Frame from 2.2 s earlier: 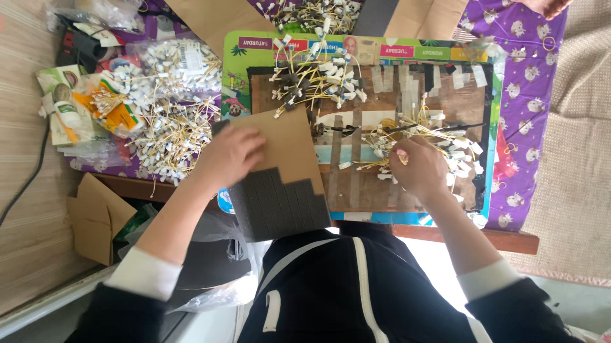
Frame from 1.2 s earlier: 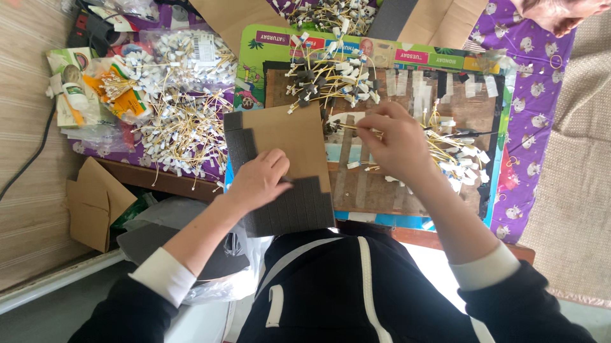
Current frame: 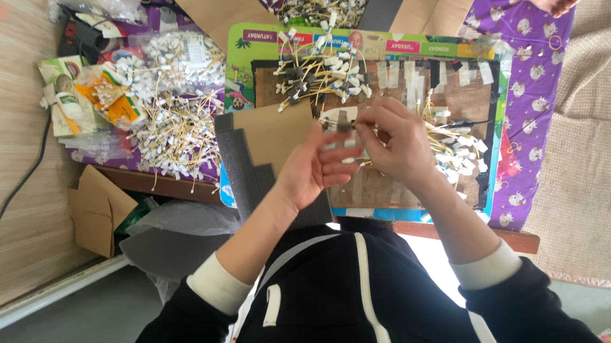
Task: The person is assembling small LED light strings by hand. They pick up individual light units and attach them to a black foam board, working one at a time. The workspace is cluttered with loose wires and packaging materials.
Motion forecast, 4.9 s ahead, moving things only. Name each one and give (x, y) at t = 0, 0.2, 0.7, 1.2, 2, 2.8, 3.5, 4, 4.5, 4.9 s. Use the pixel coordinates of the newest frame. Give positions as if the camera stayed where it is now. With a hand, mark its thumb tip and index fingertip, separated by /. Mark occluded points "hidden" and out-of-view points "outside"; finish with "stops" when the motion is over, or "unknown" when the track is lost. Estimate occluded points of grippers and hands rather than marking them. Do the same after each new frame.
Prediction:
yellow wire with white connectors: (357, 124) (359, 141) (365, 141) (367, 149) hidden hidden hidden hidden hidden hidden
yellow wire with white connectors: hidden hidden hidden hidden (420, 143) (349, 122) (346, 124) (353, 124) stops
small black foam strip: (344, 124) (349, 141) (355, 139) (361, 149) hidden hidden hidden hidden hidden hidden
small black foam strip: hidden hidden hidden hidden hidden hidden (290, 162) (342, 135) stops
left hand: (314, 126)/(346, 138) (327, 124)/(352, 132) (327, 122)/(347, 115) (365, 160)/(375, 134) (270, 177)/(271, 154) (278, 181)/(268, 171) (295, 170)/(280, 163) (337, 143)/(335, 140) (338, 135)/(336, 136) (329, 130)/(341, 147)
right hand: (363, 127)/(361, 122) (364, 141)/(361, 133) (373, 145)/(374, 142) (375, 153)/(368, 156) (420, 142)/(417, 141) (346, 123)/(345, 116) (342, 125)/(351, 102) (355, 129)/(357, 120) (357, 130)/(357, 125) (359, 122)/(360, 121)

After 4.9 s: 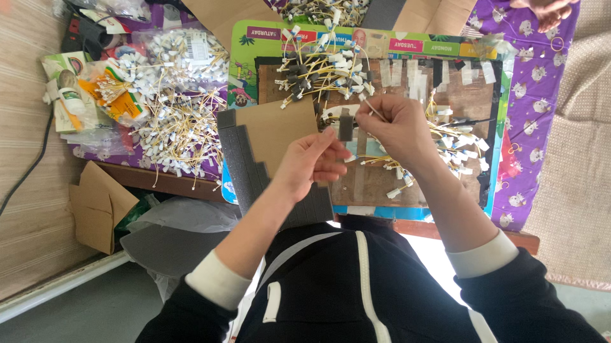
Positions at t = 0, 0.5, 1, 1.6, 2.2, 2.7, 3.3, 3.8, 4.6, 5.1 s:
yellow wire with white connectors: (359, 119) (361, 123) (357, 125) (332, 111) hidden hidden hidden hidden hidden hidden
yellow wire with white connectors: hidden hidden hidden hidden (348, 117) (345, 118) (345, 119) (351, 121) (355, 120) (363, 126)
small black foam strip: hidden hidden hidden hidden hidden hidden hidden (301, 132) (345, 125) (354, 124)
left hand: (330, 127)/(342, 144) (339, 119)/(355, 114) (317, 107)/(337, 98) (334, 114)/(338, 99) (237, 136)/(242, 113) (238, 139)/(233, 121) (240, 139)/(233, 122) (299, 146)/(293, 136) (345, 125)/(343, 131) (336, 121)/(355, 122)
right hand: (361, 118)/(361, 117) (366, 124)/(363, 123) (364, 129)/(363, 127) (384, 107)/(372, 117) (343, 115)/(343, 110) (339, 119)/(339, 115) (340, 122)/(340, 121) (356, 125)/(347, 110) (357, 124)/(358, 118) (368, 132)/(367, 126)

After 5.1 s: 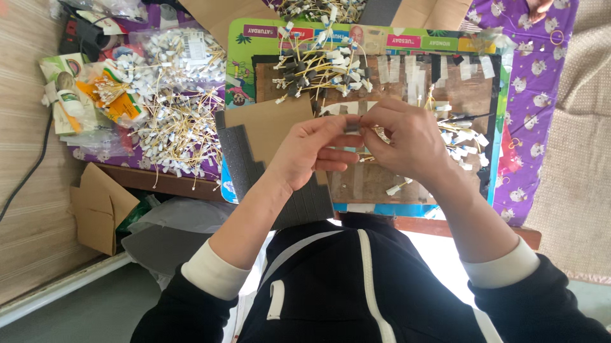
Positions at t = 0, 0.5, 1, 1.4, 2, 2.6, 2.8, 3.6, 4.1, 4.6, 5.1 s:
yellow wire with white connectors: (361, 123) (360, 130) (364, 143) (308, 58) hidden hidden hidden hidden hidden hidden hidden
yellow wire with white connectors: hidden hidden hidden hidden (423, 114) (350, 115) (342, 115) (350, 119) (352, 117) (356, 119) (360, 135)
small black foam strip: (352, 121) (349, 126) (357, 144) hidden hidden hidden hidden hidden hidden hidden hidden
small black foam strip: hidden hidden hidden hidden hidden hidden (220, 124) (335, 133) (339, 125) (344, 121) (350, 135)
left hand: (334, 119)/(354, 119) (323, 110)/(340, 97) (359, 154)/(376, 108) (306, 57)/(305, 45) (216, 131)/(223, 114) (222, 139)/(218, 116) (222, 137)/(217, 116) (328, 147)/(327, 143) (336, 135)/(335, 136) (316, 122)/(348, 133) (354, 144)/(354, 118)
right hand: (366, 129)/(365, 123) (363, 133)/(364, 128) (371, 147)/(367, 151) (423, 119)/(417, 117) (433, 113)/(431, 108) (351, 112)/(348, 108) (340, 115)/(337, 111) (350, 127)/(348, 106) (352, 127)/(351, 108) (362, 120)/(361, 115) (366, 135)/(365, 130)

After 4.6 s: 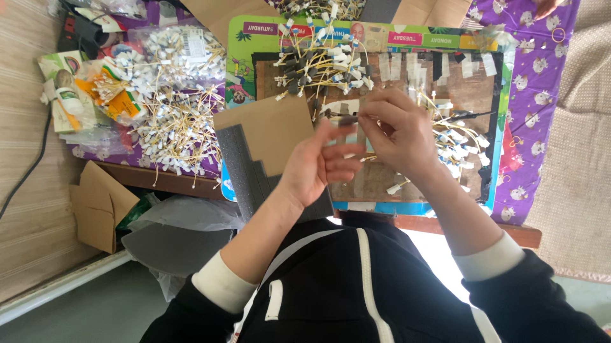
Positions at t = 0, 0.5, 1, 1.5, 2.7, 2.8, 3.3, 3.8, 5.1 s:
yellow wire with white connectors: (359, 118) (364, 134) (364, 136) (365, 150) hidden hidden hidden hidden hidden
yellow wire with white connectors: hidden hidden hidden hidden (386, 115) (363, 116) (347, 116) (353, 120) (356, 119)
small black foam strip: (347, 120) (353, 134) (353, 133) (358, 150) hidden hidden hidden hidden hidden
small black foam strip: hidden hidden hidden hidden hidden hidden (293, 153) (336, 131) (311, 97)
left hand: (319, 122)/(351, 133) (357, 143)/(357, 118) (334, 123)/(347, 105) (359, 158)/(372, 133) (260, 181)/(258, 168) (260, 181)/(255, 171) (290, 168)/(280, 156) (331, 142)/(326, 139) (316, 113)/(306, 106)
right hand: (365, 120)/(364, 114) (369, 135)/(368, 130) (367, 139)/(369, 133) (371, 151)/(366, 156) (390, 117)/(382, 112) (368, 122)/(365, 115) (347, 117)/(345, 115) (355, 119)/(352, 111) (353, 129)/(349, 109)

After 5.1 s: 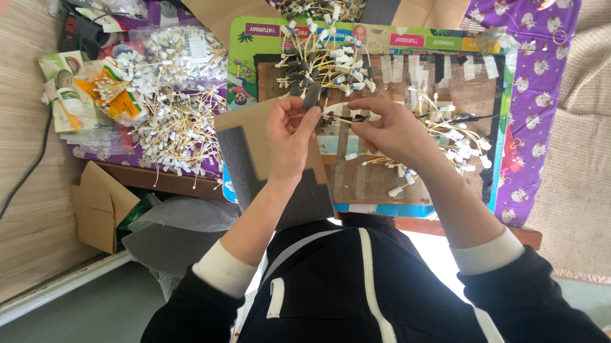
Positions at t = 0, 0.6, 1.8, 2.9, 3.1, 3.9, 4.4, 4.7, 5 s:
yellow wire with white connectors: (357, 119) (357, 119) (363, 127) (367, 157) (330, 73) hidden hidden hidden hidden
yellow wire with white connectors: hidden hidden hidden hidden hidden (463, 153) (482, 150) (371, 117) (347, 116)
small black foam strip: (311, 96) (345, 128) (354, 127) hidden hidden hidden hidden hidden hidden
left hand: (317, 113)/(307, 106) (340, 137)/(338, 139) (355, 133)/(352, 109) (360, 162)/(368, 151) (322, 76)/(327, 68) (307, 191)/(312, 171) (306, 188)/(306, 175) stops
right hand: (354, 129)/(350, 108) (358, 128)/(351, 115) (370, 130)/(368, 125) (380, 162)/(372, 168) (477, 132)/(469, 127) (474, 149)/(475, 145) (493, 153)/(500, 149) (378, 124)/(380, 114) (342, 116)/(341, 112)

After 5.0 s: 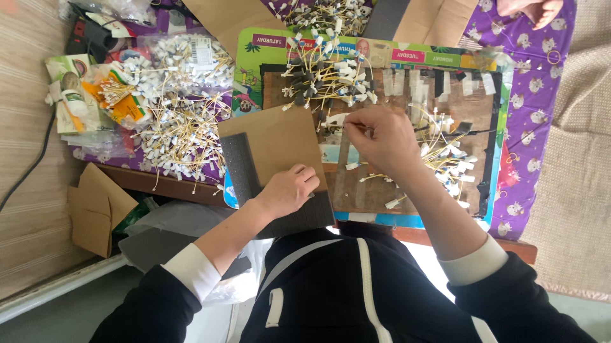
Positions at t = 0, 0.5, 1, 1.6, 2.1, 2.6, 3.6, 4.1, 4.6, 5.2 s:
yellow wire with white connectors: (354, 127) (359, 130) (359, 130) (367, 142) (370, 144) (372, 158) hidden hidden hidden hidden
yellow wire with white connectors: hidden hidden hidden hidden hidden hidden (458, 130) (353, 123) (361, 129) (394, 120)
small black foam strip: hidden (346, 138) (349, 133) (357, 141) (362, 140) (366, 159) hidden hidden hidden hidden
small black foam strip: (463, 129) (463, 129) (463, 129) (463, 129) (463, 129) (463, 129) (478, 105) (327, 128) (337, 131) (334, 137)
left hand: (312, 197)/(312, 186) (342, 146)/(341, 144) (346, 134)/(342, 139) (339, 128)/(359, 133) (329, 120)/(354, 119) (370, 170)/(381, 136) (235, 151)/(243, 129) (242, 160)/(238, 147) (317, 142)/(297, 114) (318, 132)/(299, 104)
right hand: (350, 126)/(349, 122) (359, 135)/(356, 117) (360, 133)/(362, 126) (372, 143)/(369, 137) (377, 151)/(378, 147) (378, 164)/(368, 163) (457, 136)/(455, 132) (353, 126)/(350, 118) (368, 137)/(367, 135) (392, 125)/(395, 122)

